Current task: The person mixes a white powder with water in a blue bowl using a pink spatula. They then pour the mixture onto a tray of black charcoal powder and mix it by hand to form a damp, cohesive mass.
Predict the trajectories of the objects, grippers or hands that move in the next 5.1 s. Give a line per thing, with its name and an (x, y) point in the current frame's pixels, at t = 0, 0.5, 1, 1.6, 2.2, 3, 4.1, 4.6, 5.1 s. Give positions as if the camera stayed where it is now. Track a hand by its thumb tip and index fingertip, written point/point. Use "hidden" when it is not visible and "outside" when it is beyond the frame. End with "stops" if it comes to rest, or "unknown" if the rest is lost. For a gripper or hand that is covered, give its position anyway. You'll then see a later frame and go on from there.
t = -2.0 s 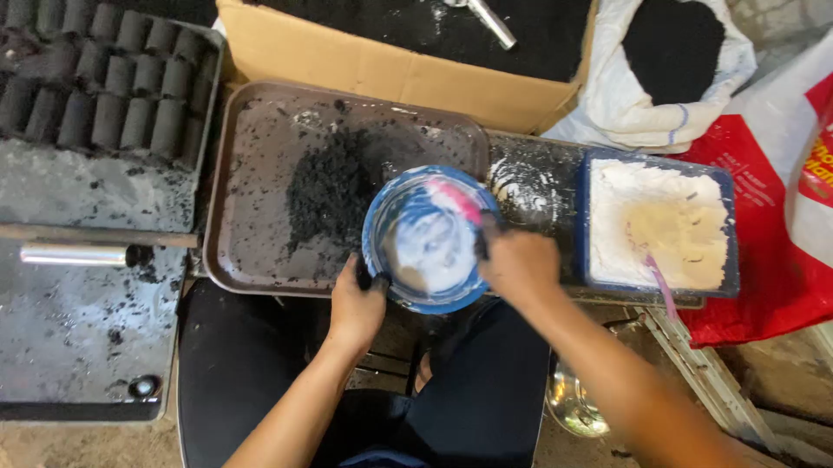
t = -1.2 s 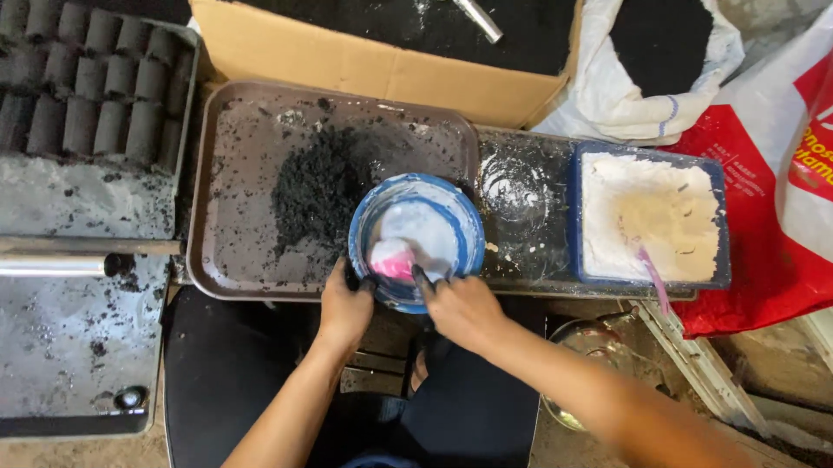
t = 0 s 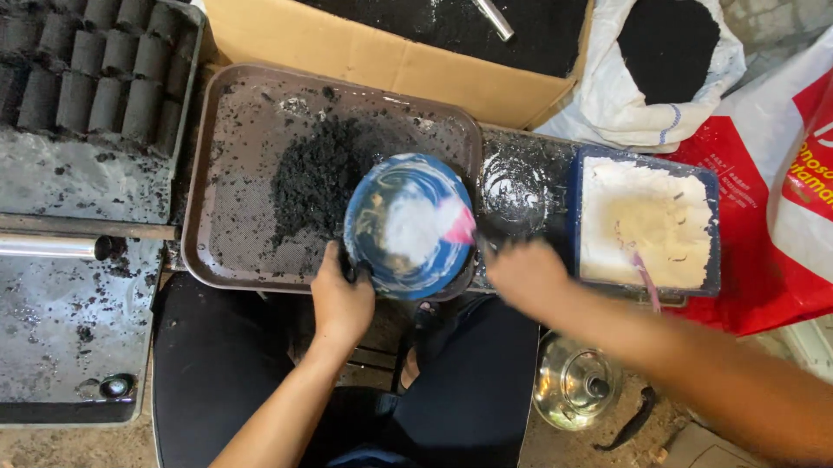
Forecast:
round blue bowl: (409, 226) (418, 233) (418, 231) (415, 234) (419, 235) (423, 230) (428, 230) (429, 231) (420, 222)
pink spatula: (466, 230) (455, 209) (420, 282) (420, 281) (431, 274) (441, 266) (473, 227) (461, 212) (430, 252)
left hand: (364, 266)/(339, 241) (376, 276)/(350, 249) (373, 275)/(347, 252) (365, 275)/(339, 253) (366, 264)/(354, 240) (371, 265)/(355, 244) (374, 268)/(364, 243) (374, 264)/(354, 244) (370, 264)/(361, 238)
right hand: (500, 266)/(495, 257) (493, 245)/(482, 230) (429, 327)/(435, 314) (454, 322)/(445, 295) (475, 299)/(464, 290) (480, 285)/(460, 270) (477, 276)/(477, 274) (460, 254)/(464, 249) (452, 304)/(450, 287)

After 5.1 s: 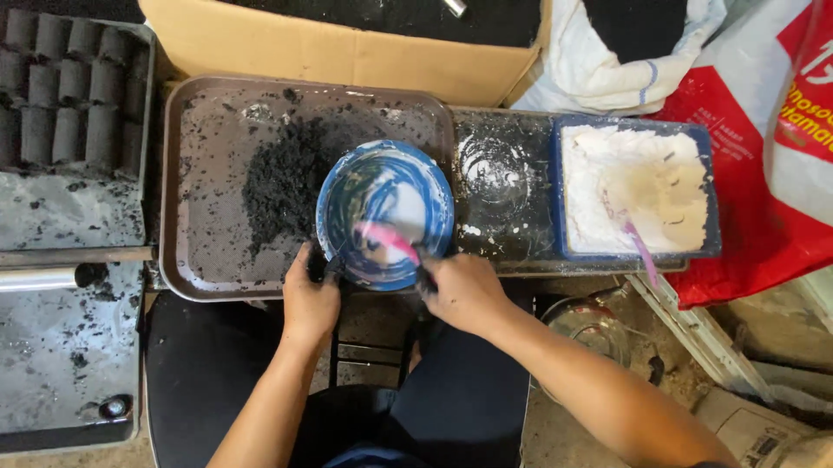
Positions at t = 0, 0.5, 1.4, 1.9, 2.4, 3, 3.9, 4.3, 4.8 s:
round blue bowl: (385, 214) (381, 208) (390, 223) (391, 225) (393, 221) (391, 221) (387, 222) (410, 242) (412, 239)
pink spatula: (398, 243) (391, 266) (448, 229) (445, 233) (431, 244) (428, 225) (417, 222) (455, 217) (454, 240)
left hand: (337, 262)/(327, 236) (334, 261)/(333, 238) (344, 252)/(315, 226) (345, 262)/(336, 249) (341, 262)/(317, 232) (338, 261)/(319, 235) (334, 259)/(322, 239) (358, 268)/(347, 250) (415, 309)/(419, 268)
right hand: (424, 294)/(424, 277) (436, 309)/(420, 289) (493, 263)/(476, 251) (474, 275)/(476, 258) (458, 287)/(458, 278) (450, 267)/(445, 265) (447, 251)/(439, 261) (479, 242)/(482, 265) (487, 265)/(494, 290)

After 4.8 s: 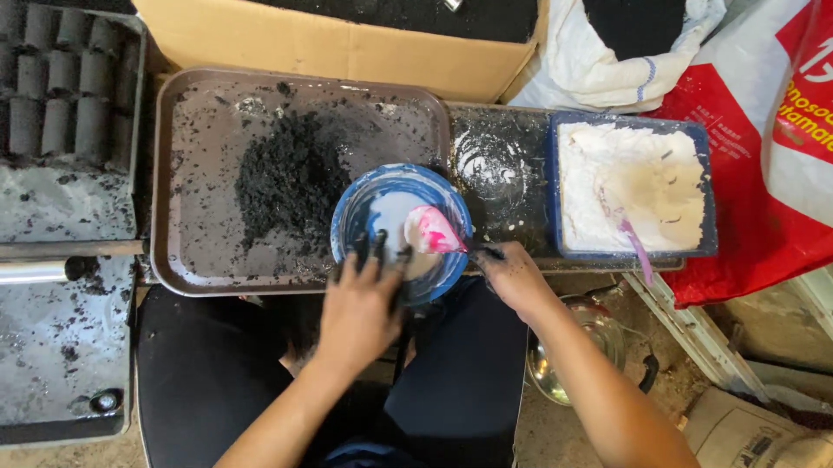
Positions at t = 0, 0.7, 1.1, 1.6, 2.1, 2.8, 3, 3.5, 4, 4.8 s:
pink spatula: (442, 235) (439, 238) (439, 249) (452, 252) (463, 246) (473, 232) (478, 224) (469, 249) (469, 246) (459, 246)
left hand: (402, 305)/(406, 263) (405, 306)/(415, 272) (399, 307)/(413, 273) (388, 293)/(412, 252) (379, 261)/(410, 244) (374, 279)/(424, 243) (395, 282)/(435, 258) (386, 268)/(410, 243) (391, 265)/(417, 238) (398, 265)/(425, 225)
right hand: (476, 260)/(482, 285) (484, 262)/(486, 284) (487, 259)/(483, 275) (486, 257)/(505, 290) (493, 261)/(512, 294) (500, 257)/(505, 285) (510, 251)/(513, 278) (495, 258)/(498, 282) (497, 255)/(499, 280) (481, 259)/(495, 285)

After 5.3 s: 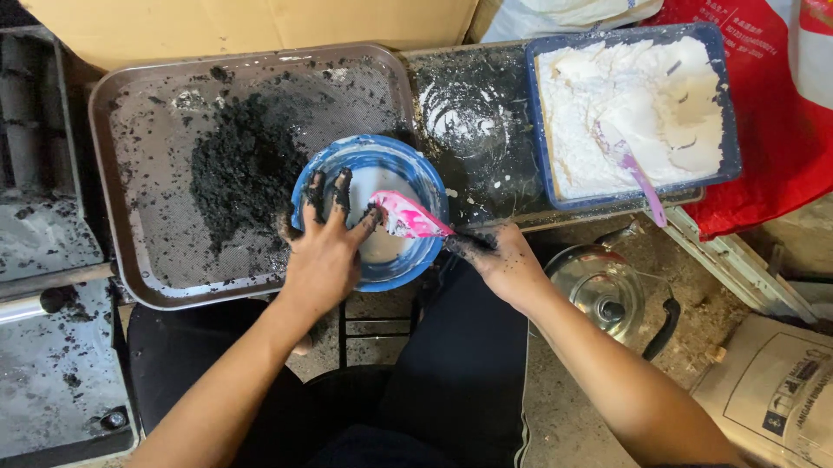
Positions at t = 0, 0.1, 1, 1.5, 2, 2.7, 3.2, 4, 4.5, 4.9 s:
pink spatula: (418, 220) (418, 215) (422, 215) (421, 219) (426, 204) (423, 219) (424, 219) (424, 235) (426, 220) (445, 217)
left hand: (343, 255)/(373, 216) (350, 261)/(376, 223) (361, 249)/(375, 214) (354, 247)/(370, 210) (357, 253)/(376, 223) (385, 252)/(398, 229) (361, 231)/(359, 223) (381, 220)/(383, 208) (375, 226)/(375, 206) (363, 224)/(354, 199)
right hand: (457, 231)/(462, 255) (453, 231)/(456, 255) (451, 230)/(466, 255) (457, 234)/(468, 259) (461, 235)/(470, 256) (440, 234)/(456, 264) (456, 255)/(477, 271) (458, 258)/(480, 276) (461, 235)/(487, 264) (470, 241)/(499, 269)

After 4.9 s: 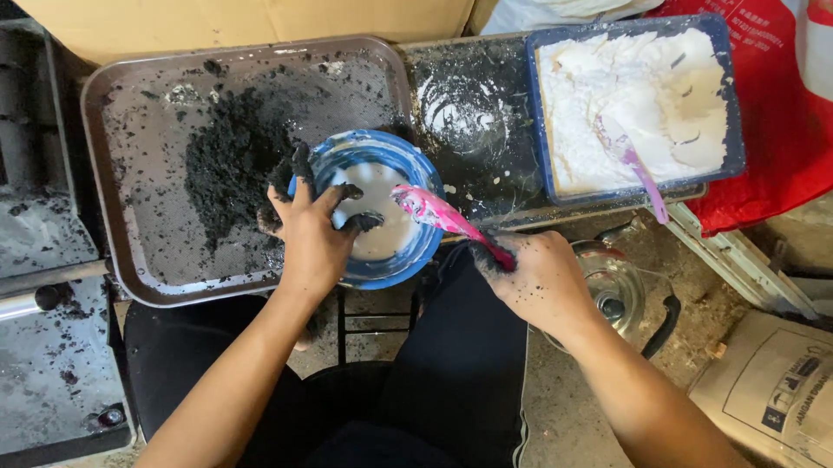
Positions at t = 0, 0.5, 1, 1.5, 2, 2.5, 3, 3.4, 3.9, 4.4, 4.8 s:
round blue bowl: (364, 209) (364, 209) (364, 210) (359, 211) (355, 216) (345, 205) (334, 198) (327, 201) (330, 198) (327, 197) (323, 200)
pink spatula: (442, 216) (437, 217) (366, 198) (379, 179) (383, 174) (399, 189) (388, 217) (388, 205) (381, 218) (355, 220) (336, 184)
left hand: (359, 223)/(350, 197) (347, 228)/(361, 204) (309, 263)/(275, 235) (292, 253)/(289, 248) (291, 246)/(281, 240) (274, 249)/(264, 229) (267, 245)/(248, 223) (262, 249)/(252, 234) (264, 240)/(251, 225) (251, 228)/(241, 205) (249, 231)/(238, 209)
right hand: (468, 240)/(497, 269) (468, 242)/(496, 272) (413, 245)/(399, 216) (417, 230)/(412, 209) (429, 215)/(420, 196) (442, 250)/(435, 215) (422, 273)/(419, 246) (414, 248)/(428, 245) (424, 236)/(424, 220) (395, 235)/(393, 222) (394, 212)/(385, 197)

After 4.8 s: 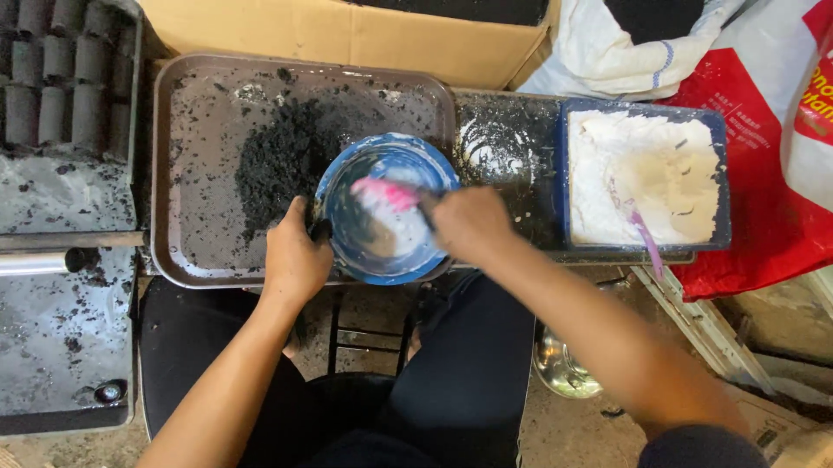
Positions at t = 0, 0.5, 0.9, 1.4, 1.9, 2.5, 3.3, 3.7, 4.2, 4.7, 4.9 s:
round blue bowl: (387, 208) (379, 203) (375, 204) (369, 202) (380, 206) (373, 205) (371, 203) (364, 200) stops
pink spatula: (397, 196) (424, 179) (407, 211) (420, 231) (404, 241) (407, 219) (420, 215) (348, 207) (354, 187) (381, 189) (385, 193)
left hand: (318, 225)/(308, 203) (312, 229)/(293, 202) (305, 230)/(285, 203) (303, 230)/(282, 205) (319, 239)/(298, 214) (305, 236)/(286, 207) (299, 224)/(285, 203) (299, 226)/(289, 210) (288, 231)/(266, 207) (297, 234)/(279, 209) (297, 233)/(284, 213)
right hand: (446, 229)/(438, 215) (462, 211)/(457, 195) (434, 277)/(436, 242) (467, 253)/(453, 243) (431, 294)/(440, 288) (456, 266)/(449, 240) (458, 255)/(455, 238) (395, 230)/(378, 216) (407, 204)/(395, 198) (404, 225)/(402, 228) (408, 226)/(414, 230)

